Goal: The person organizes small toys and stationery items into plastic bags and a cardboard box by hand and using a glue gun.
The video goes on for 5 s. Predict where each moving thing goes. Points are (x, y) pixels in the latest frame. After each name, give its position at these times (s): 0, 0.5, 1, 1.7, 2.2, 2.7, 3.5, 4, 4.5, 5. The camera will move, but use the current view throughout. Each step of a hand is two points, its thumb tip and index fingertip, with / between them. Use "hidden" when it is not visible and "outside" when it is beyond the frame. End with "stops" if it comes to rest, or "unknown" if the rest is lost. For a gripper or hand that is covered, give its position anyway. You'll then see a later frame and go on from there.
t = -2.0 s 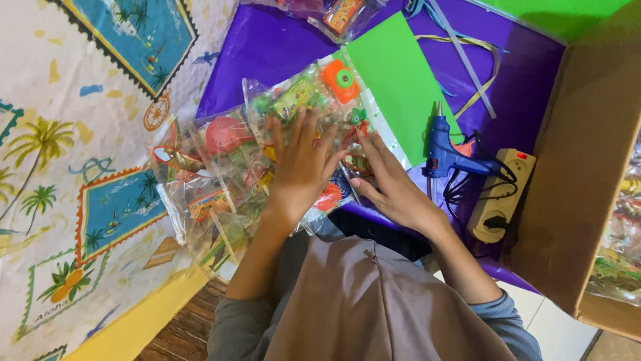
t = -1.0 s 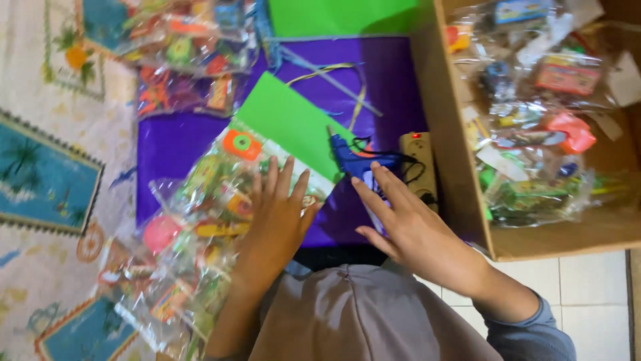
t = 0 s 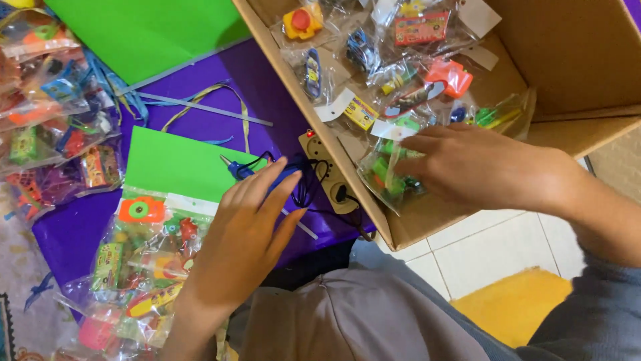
packet with red box: (421, 28) (421, 28) (421, 28) (421, 28) (421, 28) (400, 44) (366, 69) (328, 30) stops
packet with green toy camera: (386, 175) (385, 160) (385, 144) (359, 114) (364, 122) stops
packet with green box: hidden hidden hidden (393, 95) (394, 160) (403, 164) stops
left hand: (304, 217)/(299, 175) (377, 196)/(373, 157) (373, 193)/(371, 162) stops
right hand: (434, 182)/(408, 169) (418, 195)/(395, 191) (417, 156)/(408, 157) (410, 101)/(389, 93) (412, 167)/(390, 148) (444, 103)/(390, 63) (389, 69)/(387, 42) (423, 85)/(416, 47) (409, 17)/(417, 21) (425, 18)/outside

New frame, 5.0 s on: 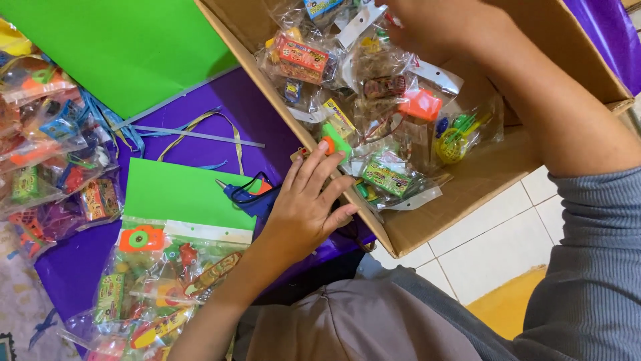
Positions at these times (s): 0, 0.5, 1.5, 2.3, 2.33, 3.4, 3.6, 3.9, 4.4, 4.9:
packet with red box: (301, 58) (331, 85) (403, 130) stops
packet with blue box: (324, 5) (324, 5) outside hidden hidden (340, 99) stops
packet with pink-orange toy camera: (421, 104) (421, 104) (421, 104) (415, 121) (416, 112) (415, 106) stops
right hand: (394, 35)/(388, 18) (374, 84)/(352, 70) (345, 50)/(340, 34) (348, 118)/(360, 118) (342, 112)/(353, 116) (390, 70)/(385, 65) (396, 69)/(415, 80) (414, 22)/(417, 12) (419, 37)/(413, 7) (396, 40)/(396, 9)

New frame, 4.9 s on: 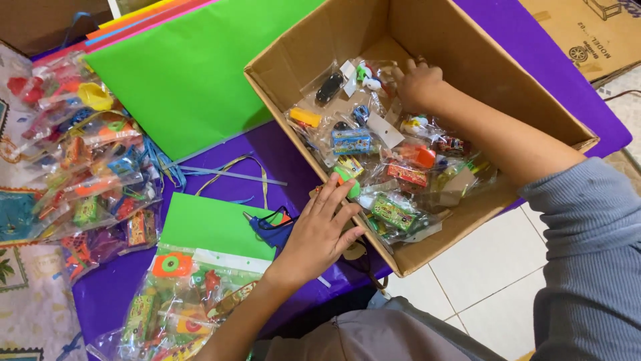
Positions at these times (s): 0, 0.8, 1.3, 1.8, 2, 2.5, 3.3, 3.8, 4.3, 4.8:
clear packet of small pastel trinkets: hidden (381, 84) (346, 101) (236, 213) (183, 241) (115, 312) (200, 320) (204, 306) (217, 309) (192, 314)
left hand: (365, 229)/(358, 208) (366, 228)/(359, 206) (368, 233)/(362, 207) (261, 234)/(210, 194) (190, 260)/(161, 226) (96, 316)/(83, 293) (175, 316)/(180, 312) (171, 308)/(176, 296) (195, 306)/(195, 298) (189, 311)/(192, 294)
right hand: (402, 97)/(401, 74) (389, 111)/(373, 104) (356, 113)/(344, 90) (250, 221)/(222, 207) (222, 256)/(161, 225) (132, 292)/(134, 297) (226, 315)/(230, 319) (230, 299)/(221, 304) (240, 297)/(235, 305) (257, 246)/(233, 239)

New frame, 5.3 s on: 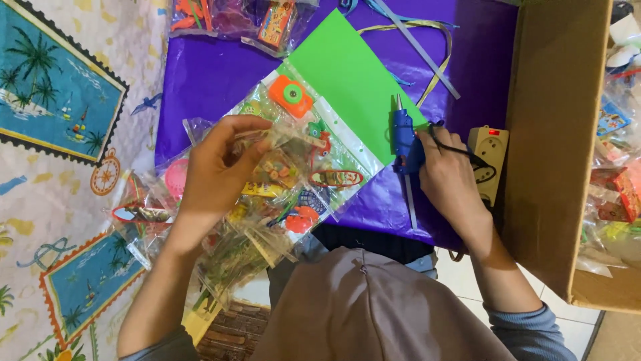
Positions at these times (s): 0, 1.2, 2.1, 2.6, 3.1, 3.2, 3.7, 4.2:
blue hot glue gun: (405, 142) (412, 138) (424, 138) (419, 135) (406, 147) (405, 145) (402, 145) (401, 149)
clear packet of small pastel trinkets: (280, 155) (289, 171) (310, 170) (313, 171) stops
left hand: (266, 145)/(269, 124) (285, 155)/(293, 135) (309, 156)/(320, 140) (313, 156)/(323, 141) stops
right hand: (432, 159)/(419, 127) (397, 152)/(408, 159) (408, 148)/(419, 156) (407, 146)/(421, 158) (399, 157)/(413, 164) (399, 156)/(411, 163) (395, 155)/(408, 161) (396, 160)/(407, 161)

